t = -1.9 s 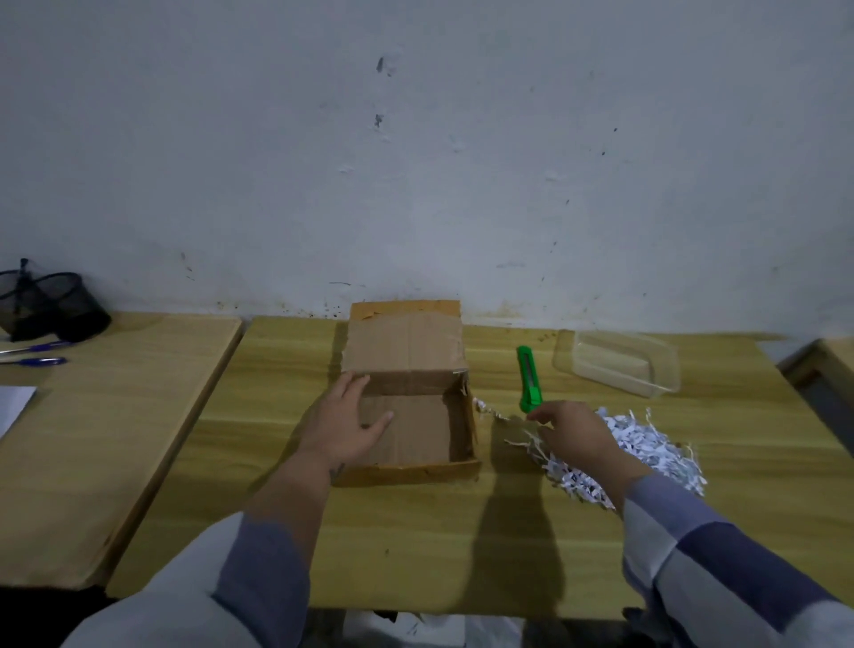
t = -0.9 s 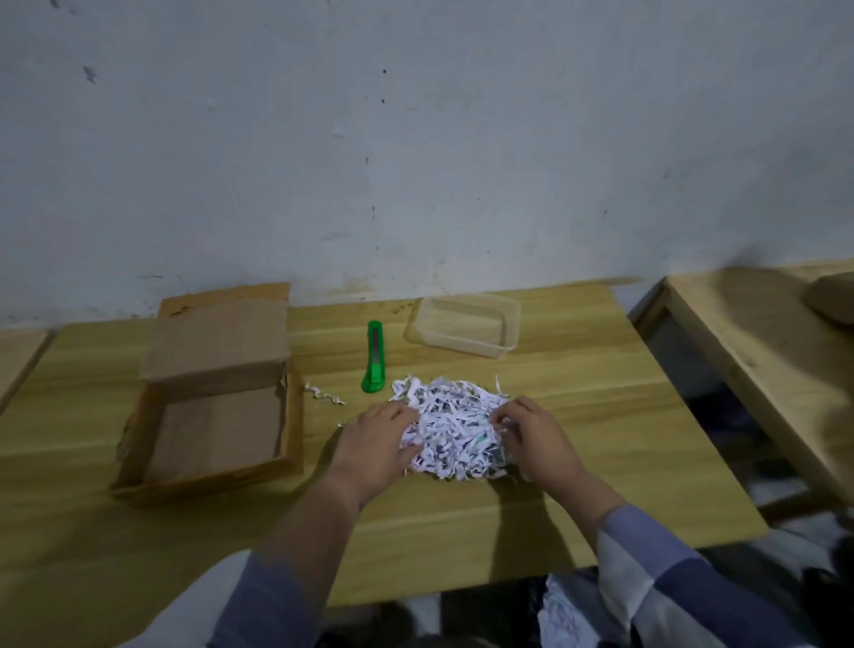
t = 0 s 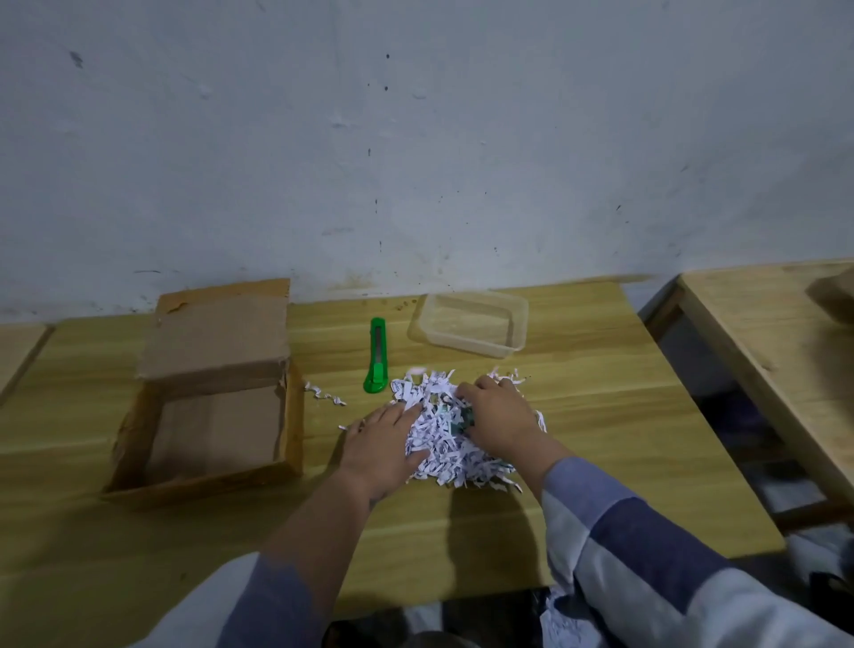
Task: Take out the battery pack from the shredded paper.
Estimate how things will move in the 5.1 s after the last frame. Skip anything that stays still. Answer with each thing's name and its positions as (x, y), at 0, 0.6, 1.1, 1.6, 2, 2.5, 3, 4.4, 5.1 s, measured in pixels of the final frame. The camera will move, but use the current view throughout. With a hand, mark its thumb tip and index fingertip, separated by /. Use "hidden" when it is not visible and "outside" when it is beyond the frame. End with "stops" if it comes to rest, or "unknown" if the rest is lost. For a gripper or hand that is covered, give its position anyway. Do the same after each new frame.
shredded paper pile: (451, 432) (455, 436) (448, 439) (446, 442) (450, 442) (453, 442) (455, 431) (430, 421) (432, 431)
green battery pack with card: (466, 417) (470, 403) (440, 390) (452, 388) (455, 378) (490, 384) (562, 374) stops
green battery pack: hidden (510, 457) (510, 457) (510, 457) (510, 457) (510, 457) (510, 457) (500, 449) (510, 387)
left hand: (428, 444)/(419, 395) (444, 416)/(426, 371) (420, 389)/(410, 363) (438, 395)/(433, 372) (454, 392)/(429, 359) (447, 375)/(444, 383) (469, 412)/(460, 379) (454, 439)/(460, 411) (504, 412)/(496, 389)
right hand: (467, 427)/(457, 391) (469, 416)/(474, 386) (491, 401)/(483, 397) (460, 397)/(452, 376) (457, 400)/(461, 368) (493, 398)/(494, 367) (562, 360)/(578, 373) (487, 462)/(489, 429) (513, 384)/(510, 376)

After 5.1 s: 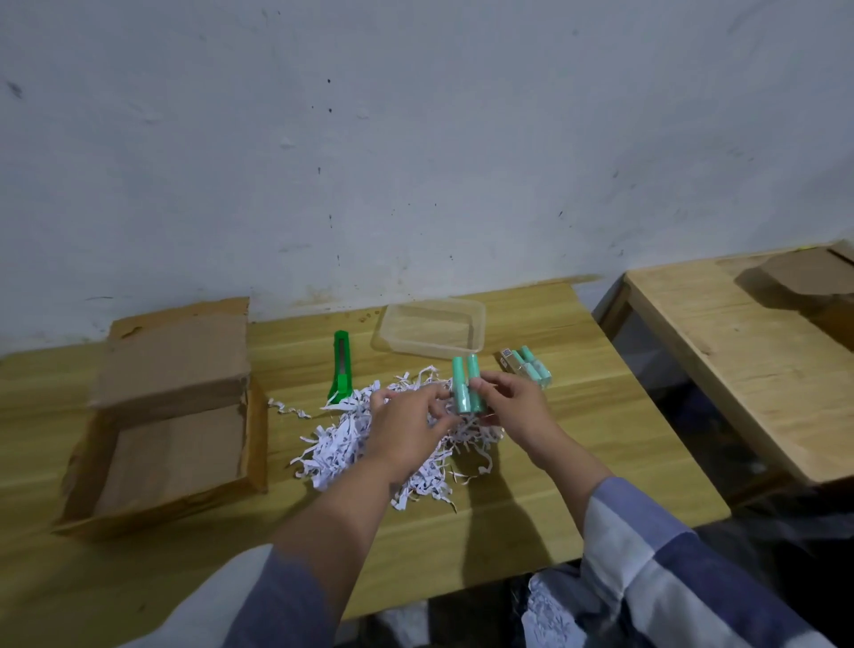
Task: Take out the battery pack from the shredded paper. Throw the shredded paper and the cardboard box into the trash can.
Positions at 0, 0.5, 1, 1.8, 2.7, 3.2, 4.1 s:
shredded paper pile: (390, 441) (390, 441) (390, 441) (393, 450) (487, 442) (732, 625) (579, 632)
green battery pack: (467, 385) (562, 352) (551, 356) stops
left hand: (464, 410)/(456, 389) (450, 444)/(440, 407) (450, 441)/(439, 408) (392, 515)/(362, 410) (462, 464)/(477, 408) (697, 638)/(720, 577) outside/(578, 607)
right hand: (471, 383)/(469, 376) (566, 342)/(569, 345) (552, 348)/(559, 339) (411, 501)/(406, 389) (507, 460)/(502, 422) outside/(745, 614) outside/(598, 626)

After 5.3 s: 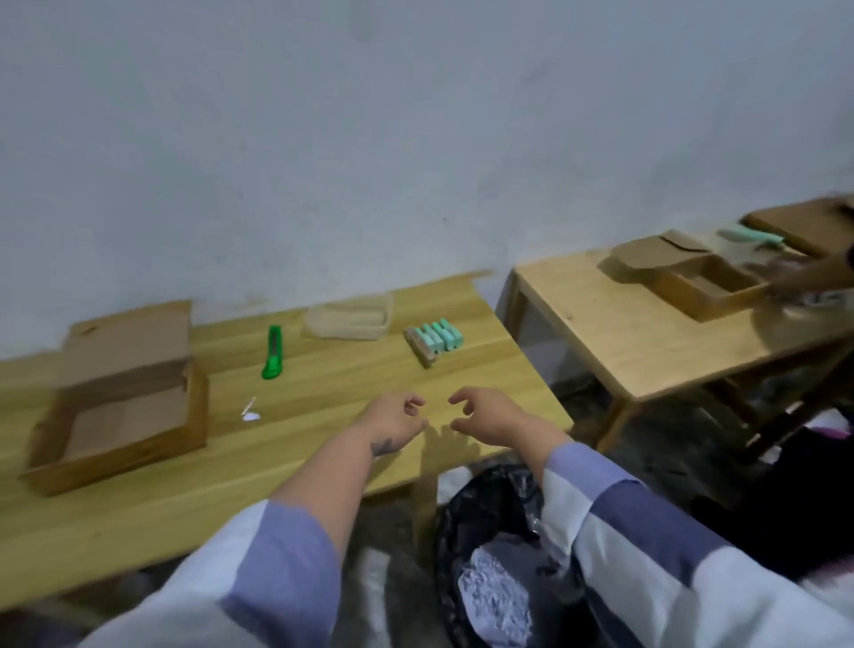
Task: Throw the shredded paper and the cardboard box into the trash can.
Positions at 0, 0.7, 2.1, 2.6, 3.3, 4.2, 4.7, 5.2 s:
cardboard box: (123, 398) (123, 398) (123, 398) (123, 398) (123, 398) (123, 398) (123, 398) (139, 388)
small white paper scrap: (250, 413) (242, 407) (279, 419) (273, 424) hidden hidden hidden hidden
left hand: (428, 419)/(424, 403) (259, 429)/(260, 400) (274, 415)/(284, 394) (260, 421)/(269, 397) (384, 427)/(382, 392) (317, 380)/(325, 370) (71, 417)/(80, 384) (51, 436)/(59, 381)
right hand: (450, 420)/(451, 398) (335, 421)/(334, 403) (313, 407)/(307, 406) (281, 417)/(278, 420) (505, 444)/(504, 451) (393, 378)/(395, 381) (192, 373)/(198, 365) (195, 385)/(191, 347)

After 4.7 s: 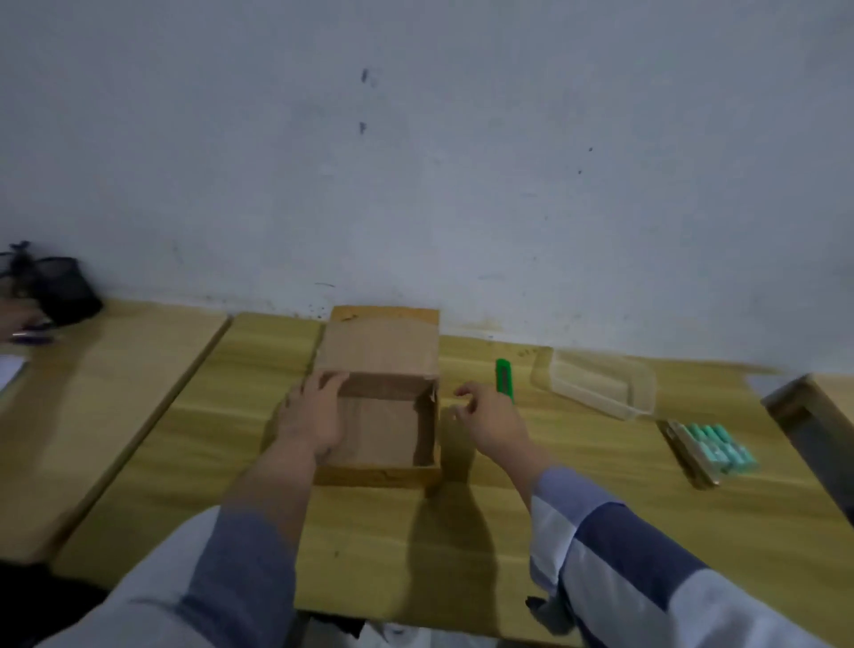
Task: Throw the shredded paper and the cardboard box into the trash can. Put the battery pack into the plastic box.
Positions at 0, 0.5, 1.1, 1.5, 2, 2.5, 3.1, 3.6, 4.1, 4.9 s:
cardboard box: (380, 401) (386, 390) (638, 447) outside outside outside outside outside outside hidden
green battery pack with card: (699, 453) (699, 453) (699, 453) (699, 453) (699, 453) (699, 453) (699, 453) (699, 453) (699, 453) (683, 438)
green battery pack: (730, 448) (730, 448) (730, 448) (730, 448) (730, 448) (730, 448) (730, 448) (730, 448) (730, 448) (713, 435)
left hand: (336, 406)/(346, 372) (311, 414)/(333, 364) (563, 475)/(574, 414) outside outside outside outside outside (632, 445)/(630, 430) (590, 382)/(552, 339)
right hand: (456, 404)/(456, 392) (444, 411)/(444, 366) (740, 525)/(746, 460) outside outside outside outside outside (777, 497)/(763, 475) (677, 451)/(693, 423)

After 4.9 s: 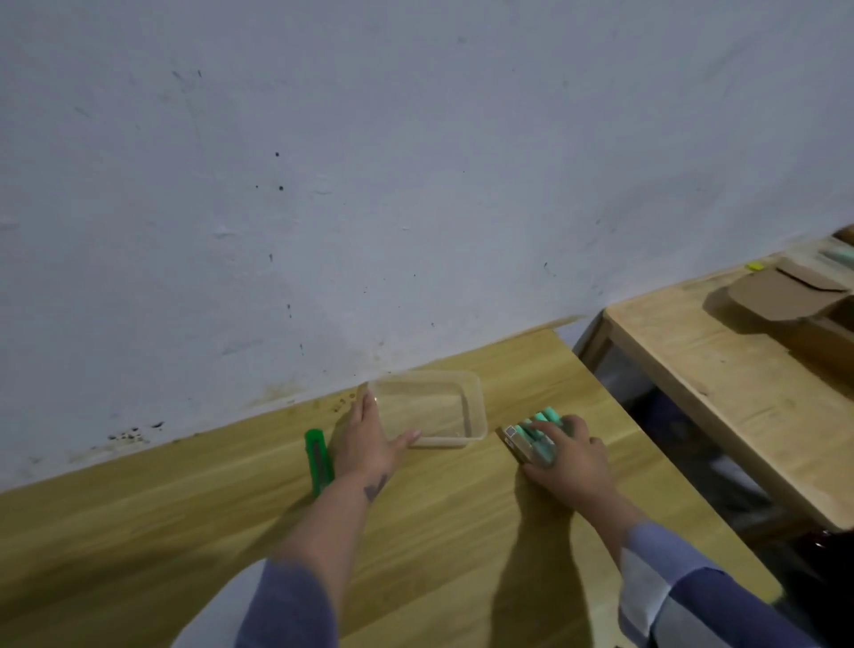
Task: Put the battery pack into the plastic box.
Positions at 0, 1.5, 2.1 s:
green battery pack with card: (526, 444) (408, 436) (407, 434)
green battery pack: (550, 425) (401, 409) (398, 410)
left hand: (417, 425)/(363, 384) (418, 451)/(367, 401) (419, 453)/(363, 404)
right hand: (523, 464)/(530, 421) (426, 440)/(417, 426) (416, 403)/(408, 391)

